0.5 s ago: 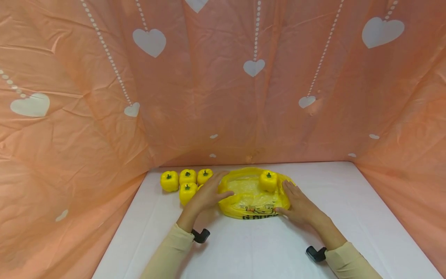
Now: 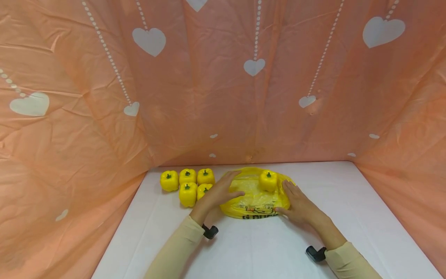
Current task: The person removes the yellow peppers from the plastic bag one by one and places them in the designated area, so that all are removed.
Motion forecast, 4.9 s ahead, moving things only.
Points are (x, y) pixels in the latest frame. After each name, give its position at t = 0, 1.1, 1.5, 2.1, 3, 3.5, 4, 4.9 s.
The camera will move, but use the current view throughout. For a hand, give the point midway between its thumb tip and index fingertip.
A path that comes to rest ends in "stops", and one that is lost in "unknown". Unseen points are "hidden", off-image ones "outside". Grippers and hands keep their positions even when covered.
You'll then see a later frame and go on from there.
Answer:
yellow bell pepper: (268, 181) (268, 181) (268, 181) (269, 181) (266, 181) (263, 180) (258, 180) (241, 178)
left hand: (240, 182) (256, 177) (261, 177) (264, 177) (262, 177) (259, 177) (253, 178) (237, 176)

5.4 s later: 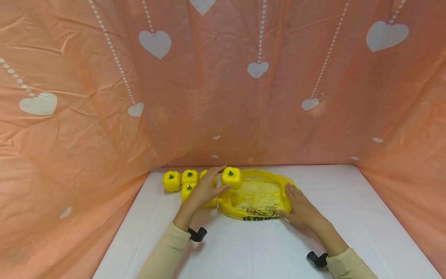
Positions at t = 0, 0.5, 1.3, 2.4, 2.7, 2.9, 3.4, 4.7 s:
yellow bell pepper: (231, 177) (219, 173) (201, 171) (177, 175) (172, 177) (171, 181) (169, 187) hidden
left hand: (227, 176) (213, 174) (194, 171) (170, 174) (165, 177) (164, 180) (162, 187) unknown

